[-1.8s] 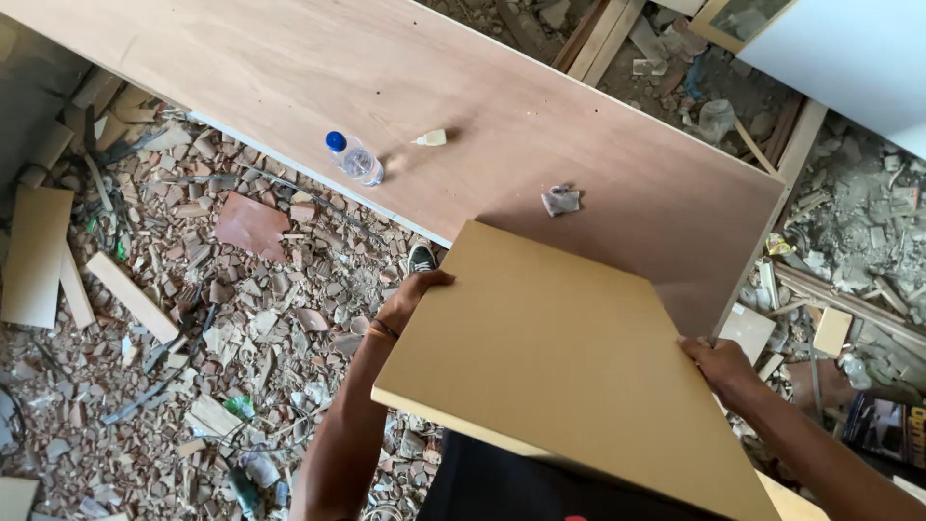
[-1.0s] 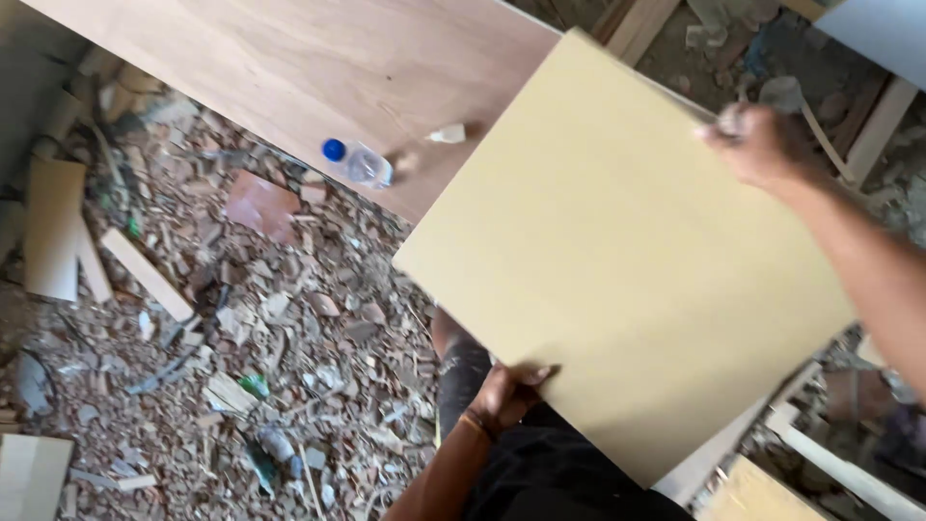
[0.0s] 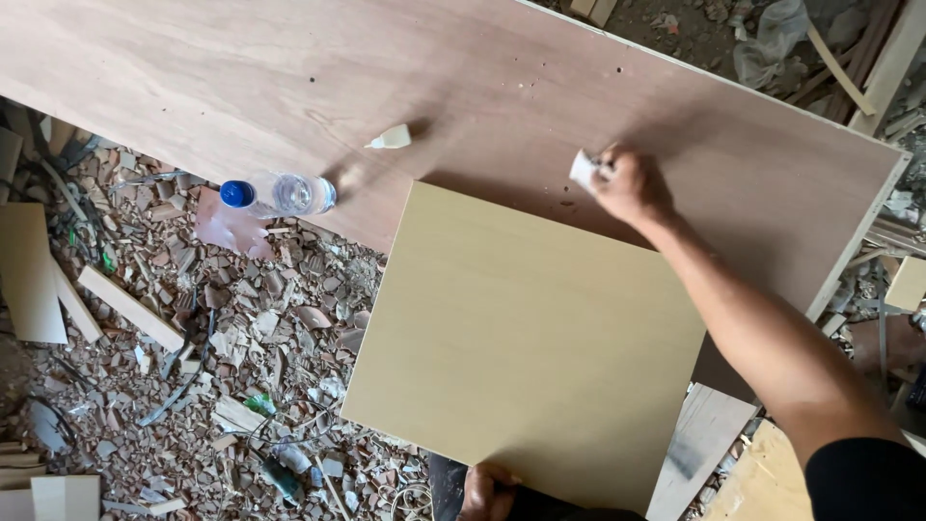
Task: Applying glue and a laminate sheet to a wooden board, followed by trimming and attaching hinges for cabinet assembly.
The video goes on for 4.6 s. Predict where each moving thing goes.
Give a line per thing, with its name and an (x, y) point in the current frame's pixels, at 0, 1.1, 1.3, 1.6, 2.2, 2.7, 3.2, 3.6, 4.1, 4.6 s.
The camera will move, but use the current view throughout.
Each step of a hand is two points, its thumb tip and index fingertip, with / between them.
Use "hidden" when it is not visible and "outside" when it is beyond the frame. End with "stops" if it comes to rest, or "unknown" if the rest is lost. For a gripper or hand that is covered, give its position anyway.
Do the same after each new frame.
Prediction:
yellow laminated board: (528, 347) (578, 242) stops
small crumpled rag: (586, 171) (592, 260) (490, 252) (364, 195) (339, 198) (310, 181) (324, 191) (385, 170) (372, 175) (399, 110)
metal cutter blade: hidden (645, 252) (545, 236) (431, 181) (395, 173) stops
clear plastic bottle with blue cap: (284, 195) (284, 195) (284, 195) (284, 195) (299, 201) (318, 281) (301, 282) (307, 187) (294, 151) (297, 143)
left hand: (505, 510)/(503, 502) (536, 387)/(537, 385) (466, 352)/(469, 351) (347, 272)/(334, 262) (316, 216)/(296, 175) (342, 307)/(336, 257) (332, 301)/(316, 267) (336, 218)/(316, 158) (336, 185)/(286, 138) (466, 303)/(443, 230)
right hand: (600, 172)/(610, 173) (596, 266)/(622, 265) (506, 256)/(527, 250) (401, 203)/(426, 177) (399, 213)/(406, 198) (417, 189)/(418, 177) (425, 190)/(422, 182) (458, 170)/(458, 163) (407, 240)/(404, 200) (417, 182)/(433, 131)

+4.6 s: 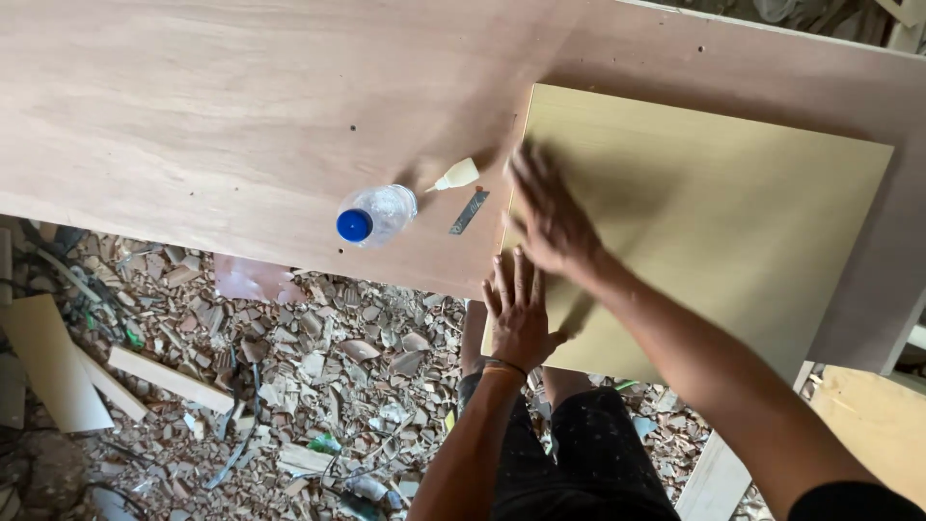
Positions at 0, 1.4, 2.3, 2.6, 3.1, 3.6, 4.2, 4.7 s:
small crumpled rag: (521, 159) (882, 149) (831, 342) (846, 284) (794, 379) (742, 358) (682, 333) (724, 323)
left hand: (575, 331)/(533, 257) (561, 335)/(524, 247) (550, 332)/(512, 248) (547, 332)/(512, 245) (539, 322)/(507, 235) (548, 288)/(526, 227) (542, 272)/(529, 236) (531, 268)/(525, 236)
right hand: (504, 216)/(515, 157) (806, 173)/(871, 137) (782, 382)/(828, 333) (790, 329)/(830, 287) (728, 408)/(776, 377) (474, 367)/(503, 332) (617, 342)/(671, 329) (666, 344)/(714, 322)

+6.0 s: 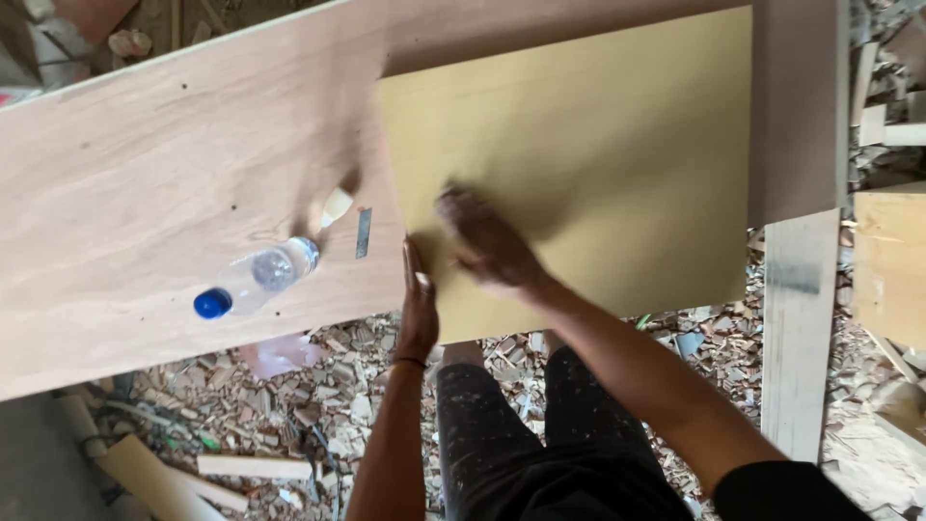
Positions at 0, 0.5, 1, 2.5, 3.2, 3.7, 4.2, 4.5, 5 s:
small crumpled rag: (451, 197) (494, 130) (732, 67) (406, 133) (306, 301) stops
left hand: (427, 272)/(410, 246) (499, 302)/(419, 244) (498, 300)/(415, 241) (484, 295)/(407, 247) (310, 318)/(272, 313) (420, 305)/(359, 295) (430, 306)/(428, 309) (432, 305)/(430, 310) (437, 311)/(435, 315)
right hand: (457, 255)/(456, 200) (470, 194)/(492, 130) (655, 97)/(711, 68) (418, 184)/(391, 157) (364, 246)/(346, 245) (379, 245)/(371, 233) (385, 242)/(364, 233) (383, 242)/(361, 227) (384, 241)/(368, 234)

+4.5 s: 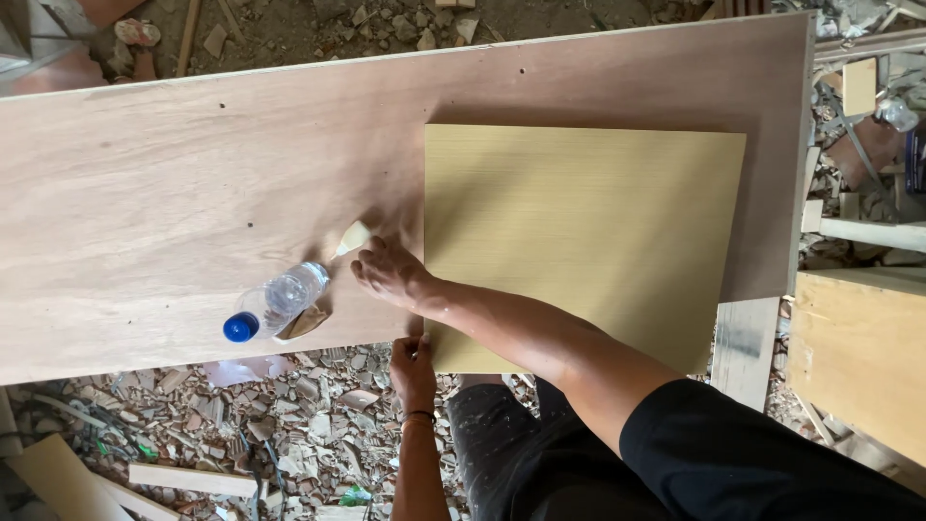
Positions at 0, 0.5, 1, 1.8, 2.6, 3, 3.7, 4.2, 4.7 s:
metal cutter blade: hidden hidden (377, 301) (419, 147) (404, 210) (416, 312) hidden hidden hidden
left hand: (424, 338)/(421, 343) (428, 344)/(425, 347) (431, 340)/(432, 344) (434, 366)/(433, 353) (432, 358)/(435, 347) (432, 358)/(437, 346) (417, 391)/(439, 350) (445, 397)/(468, 351) (466, 397)/(494, 350)
right hand: (389, 274)/(369, 258) (389, 273)/(374, 264) (388, 293)/(382, 291) (434, 153)/(433, 147) (417, 225)/(403, 218) (431, 315)/(414, 315) (452, 347)/(439, 359) (505, 331)/(503, 347) (554, 325)/(548, 344)

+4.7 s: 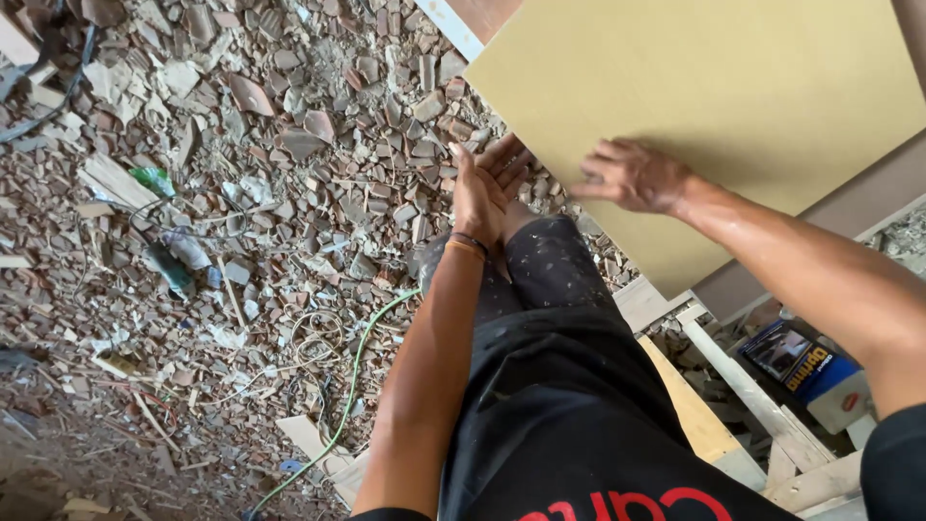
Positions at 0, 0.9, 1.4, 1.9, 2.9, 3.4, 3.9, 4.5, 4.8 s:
metal cutter blade: hidden (626, 265) hidden hidden (683, 295) (717, 262) (758, 236) (875, 147) (899, 127)
left hand: (451, 146)/(512, 137) (508, 229)/(565, 207) (534, 236)/(591, 220) (543, 237)/(591, 222) (649, 338)/(651, 314) (634, 290)/(654, 244) (618, 238)/(644, 177) (610, 144)/(660, 14) (605, 143)/(658, 13)
right hand: (590, 169)/(565, 181) (629, 234)/(613, 246) (665, 267)/(641, 278) (683, 285)/(658, 296) (675, 306)/(684, 301) (713, 269)/(717, 272) (748, 247)/(755, 249) (866, 160)/(871, 158) (898, 136)/(906, 138)

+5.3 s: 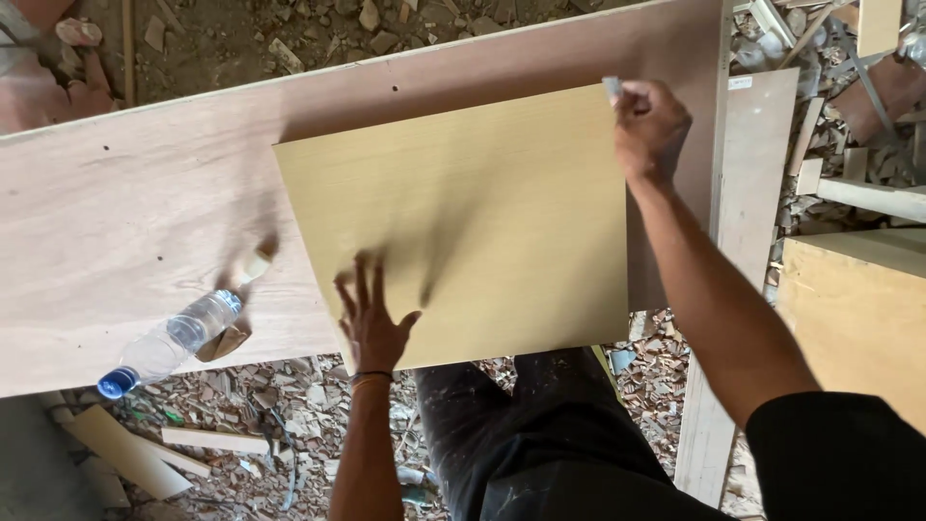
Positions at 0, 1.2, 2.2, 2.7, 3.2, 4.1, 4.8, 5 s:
metal cutter blade: (612, 88) (355, 139) (319, 269) (352, 353) (216, 253) stops
small white glue bottle: (253, 266) (253, 266) (253, 266) (253, 266) (247, 269) (284, 107) (283, 115) (284, 115)
left hand: (418, 316)/(371, 259) (383, 306)/(295, 265) (348, 324)/(315, 308) (349, 369)/(342, 374) (332, 377)/(333, 380) (318, 218)/(287, 195) (329, 209)/(301, 190) (329, 208)/(301, 190)
right hand: (617, 89)/(621, 95) (359, 147)/(359, 149) (318, 269)/(306, 270) (348, 342)/(342, 345) (223, 271)/(221, 257) (259, 108)/(265, 106) (246, 114)/(257, 105) (247, 113)/(259, 107)

